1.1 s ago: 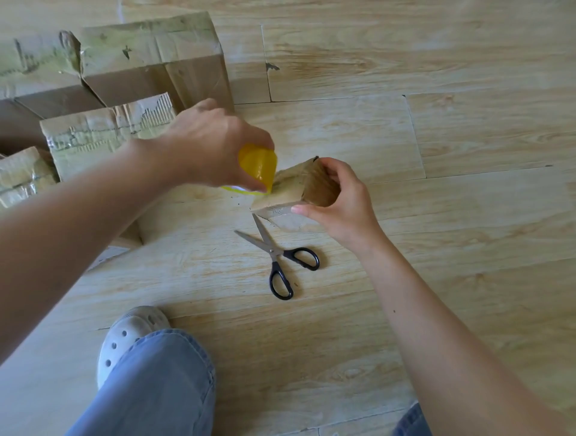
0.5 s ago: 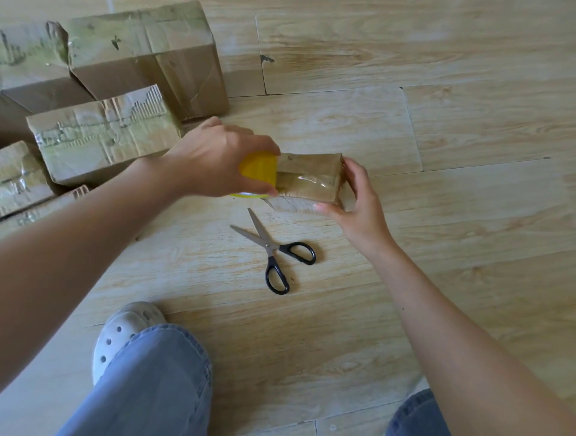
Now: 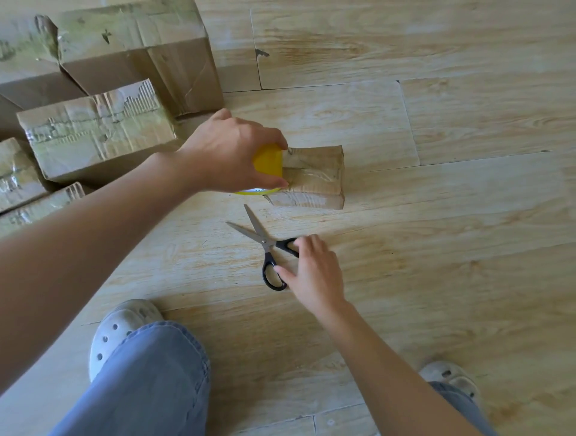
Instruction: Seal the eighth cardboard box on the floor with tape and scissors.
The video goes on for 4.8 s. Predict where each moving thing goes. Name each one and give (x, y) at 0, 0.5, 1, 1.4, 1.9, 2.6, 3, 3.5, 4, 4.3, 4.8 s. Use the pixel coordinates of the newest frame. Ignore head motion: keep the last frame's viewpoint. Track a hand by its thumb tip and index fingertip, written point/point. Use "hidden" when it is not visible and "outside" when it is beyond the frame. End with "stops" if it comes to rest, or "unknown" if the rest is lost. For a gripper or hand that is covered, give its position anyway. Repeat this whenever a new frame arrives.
small cardboard box: (306, 177) (306, 177) (305, 169) (307, 178) (307, 177) (323, 185) stops
yellow tape roll: (256, 172) (252, 174) (250, 172) (261, 172) (258, 170) (242, 189) (233, 203) (222, 203) stops
black-handled scissors: (269, 245) (287, 254) (309, 243) (312, 209) (310, 211) (332, 209) (322, 221) (309, 250) (291, 253) (282, 252) (282, 252)
left hand: (291, 180)/(287, 140) (291, 182)/(288, 140) (289, 173)/(282, 141) (293, 184)/(291, 147) (287, 185)/(285, 150) (252, 204)/(268, 167) (234, 215)/(254, 191) (245, 220)/(258, 204) (246, 216)/(253, 198) (241, 177)/(235, 168) (309, 159)/(278, 142)
right hand: (275, 259)/(294, 244) (281, 281)/(295, 270) (301, 250)/(300, 266) (303, 212)/(303, 241) (300, 214)/(307, 245) (320, 208)/(318, 232) (306, 229)/(320, 239) (299, 270)/(326, 254) (297, 277)/(311, 251) (307, 259)/(300, 241) (338, 185)/(367, 169)

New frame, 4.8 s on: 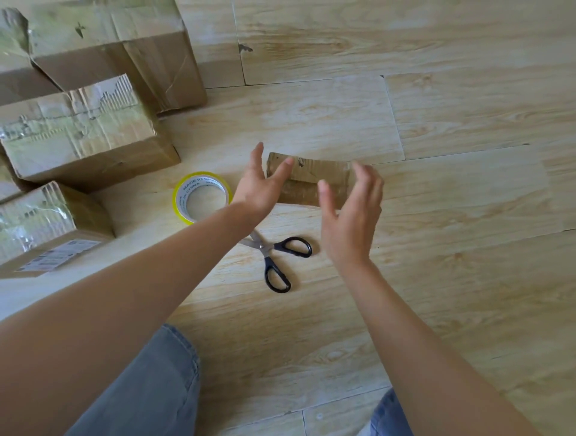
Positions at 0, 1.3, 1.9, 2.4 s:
small cardboard box: (308, 181) (300, 177) (246, 143) (203, 140)
left hand: (292, 155)/(261, 138) (292, 197)/(288, 157) (233, 159)/(224, 117) (184, 165)/(191, 128)
right hand: (320, 180)/(350, 164) (298, 190)/(310, 152) (255, 151)/(285, 128) (217, 152)/(249, 126)

